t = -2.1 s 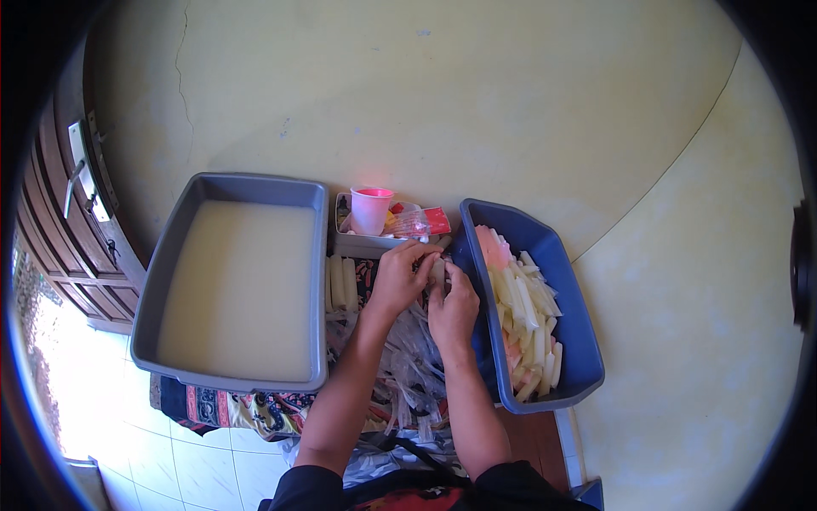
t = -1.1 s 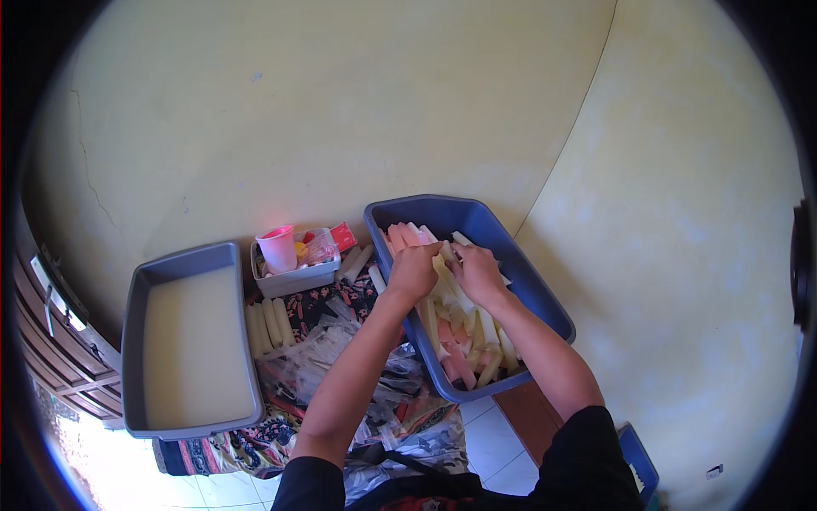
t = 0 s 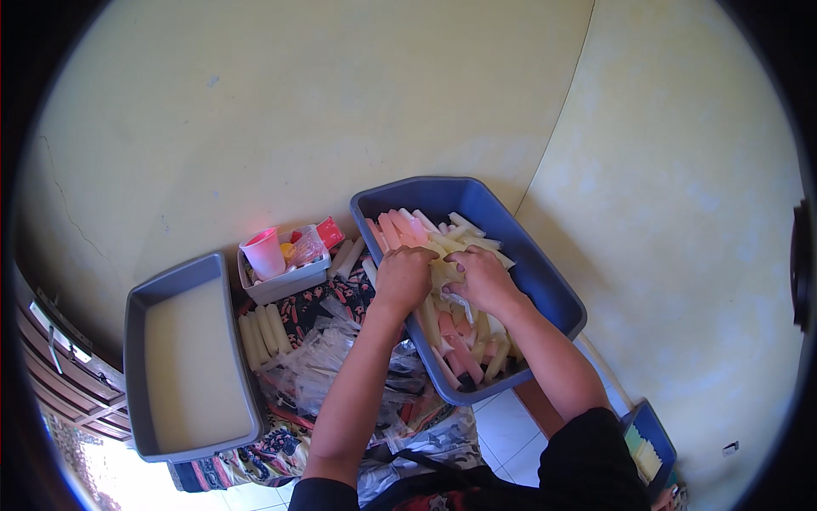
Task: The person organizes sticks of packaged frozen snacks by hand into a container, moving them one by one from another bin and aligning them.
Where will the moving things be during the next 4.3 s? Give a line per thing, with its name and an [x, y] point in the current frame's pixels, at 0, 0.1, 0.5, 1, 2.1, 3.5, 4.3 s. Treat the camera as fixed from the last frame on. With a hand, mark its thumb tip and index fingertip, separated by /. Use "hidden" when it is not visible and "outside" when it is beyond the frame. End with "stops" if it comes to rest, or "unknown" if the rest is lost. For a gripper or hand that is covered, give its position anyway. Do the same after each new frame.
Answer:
pale yellow ice stick: [371, 272] [371, 272] [371, 272] [371, 272] [381, 280] [462, 264] [462, 272]
left hand: [427, 268]/[435, 258] [427, 268]/[435, 258] [431, 260]/[436, 252] [344, 335]/[344, 321] [379, 281]/[380, 258] [432, 254]/[455, 232] [446, 270]/[456, 252]
right hand: [448, 288]/[449, 262] [449, 285]/[448, 270] [448, 262]/[450, 256] [359, 341]/[359, 329] [391, 311]/[387, 286] [469, 289]/[471, 249] [470, 294]/[469, 259]

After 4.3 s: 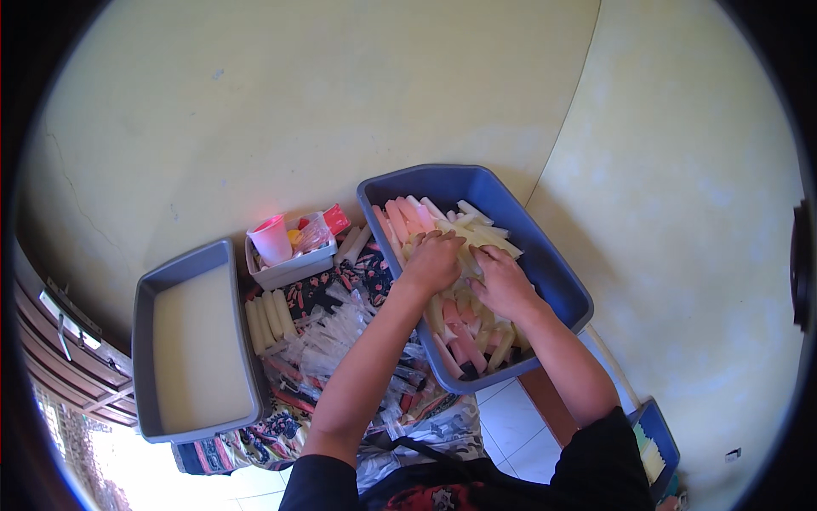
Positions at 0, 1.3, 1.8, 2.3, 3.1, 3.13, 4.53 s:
pale yellow ice stick: [357, 244] [357, 244] [361, 239] [362, 261] [331, 277] [333, 276] [453, 254]
left hand: [450, 258]/[461, 240] [346, 290]/[347, 269] [347, 284]/[348, 265] [349, 290]/[348, 267] [324, 273]/[318, 246] [324, 272]/[318, 245] [356, 282]/[364, 252]
right hand: [474, 282]/[473, 247] [359, 272]/[361, 249] [356, 258]/[357, 247] [373, 278]/[374, 270] [350, 314]/[352, 270] [352, 317]/[353, 272] [381, 357]/[379, 310]

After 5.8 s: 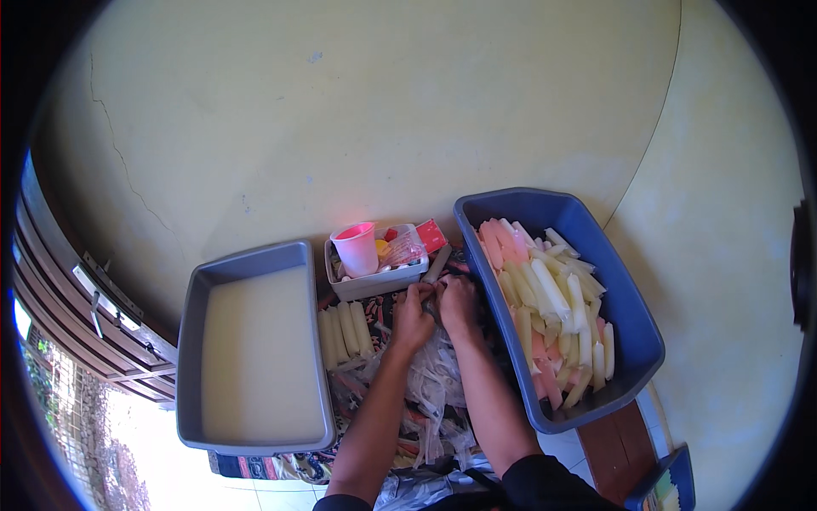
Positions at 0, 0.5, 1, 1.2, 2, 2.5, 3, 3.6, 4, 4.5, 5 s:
pale yellow ice stick: [438, 264] [442, 264] [446, 266] [446, 271] [437, 304] [516, 259] [543, 281] [542, 285] [537, 294] stops
left hand: [420, 311]/[427, 287] [418, 313]/[425, 286] [422, 311]/[431, 292] [421, 310]/[431, 292] [415, 300]/[419, 270] [482, 247]/[481, 212] [515, 285]/[527, 255] [523, 286]/[528, 256] [425, 334]/[433, 304] [366, 364]/[361, 334] [358, 366]/[355, 332]
right hand: [434, 284]/[441, 283] [439, 283]/[443, 273] [439, 298]/[437, 282] [445, 295]/[447, 286] [439, 332]/[451, 304] [521, 302]/[537, 261] [551, 305]/[554, 280] [542, 320]/[551, 285] [484, 378]/[493, 327] [370, 330]/[370, 312] [365, 335]/[369, 312]

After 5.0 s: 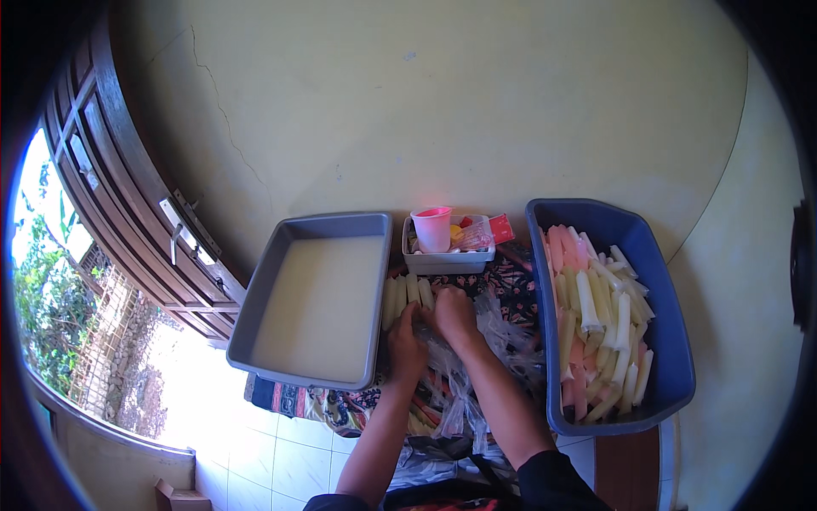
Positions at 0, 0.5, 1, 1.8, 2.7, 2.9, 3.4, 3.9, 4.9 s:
pale yellow ice stick: [426, 296] [433, 300] [466, 288] [628, 300] [607, 296] hidden hidden hidden hidden
pale yellow ice stick: [412, 290] [412, 290] [412, 290] [412, 290] [412, 290] [412, 290] [412, 290] [423, 293] [458, 283]
left hand: [412, 335]/[417, 303] [417, 323]/[422, 291] [442, 301]/[455, 258] [588, 292]/[623, 272] [580, 293]/[604, 274] [584, 289]/[607, 270] [418, 332]/[431, 302] [417, 328]/[420, 300] [431, 300]/[429, 259]
right hand: [425, 309]/[434, 289] [443, 314]/[443, 299] [471, 310]/[475, 279] [624, 315]/[627, 292] [609, 328]/[616, 301] [622, 334]/[630, 303] [454, 341]/[457, 309] [428, 311]/[430, 289] [469, 309]/[473, 283]

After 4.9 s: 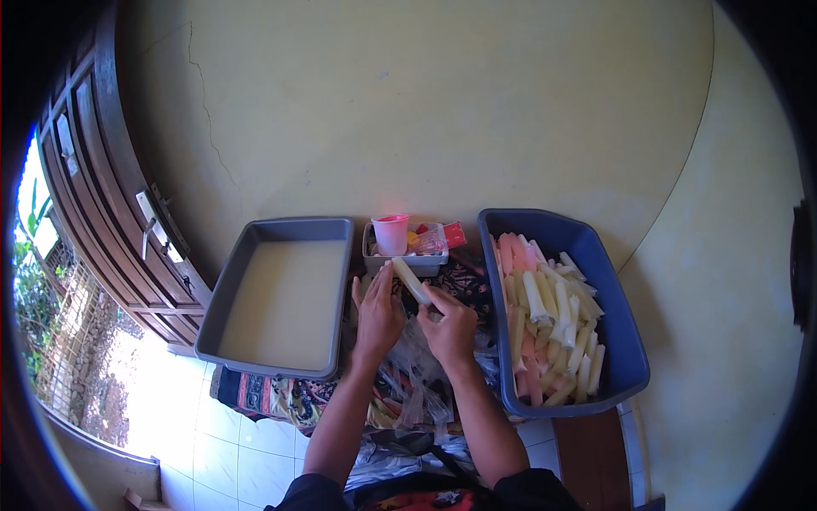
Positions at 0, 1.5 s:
pale yellow ice stick: [412, 282] [556, 296]
left hand: [387, 300]/[386, 261] [536, 293]/[551, 280]
right hand: [423, 306]/[426, 283] [559, 327]/[557, 304]

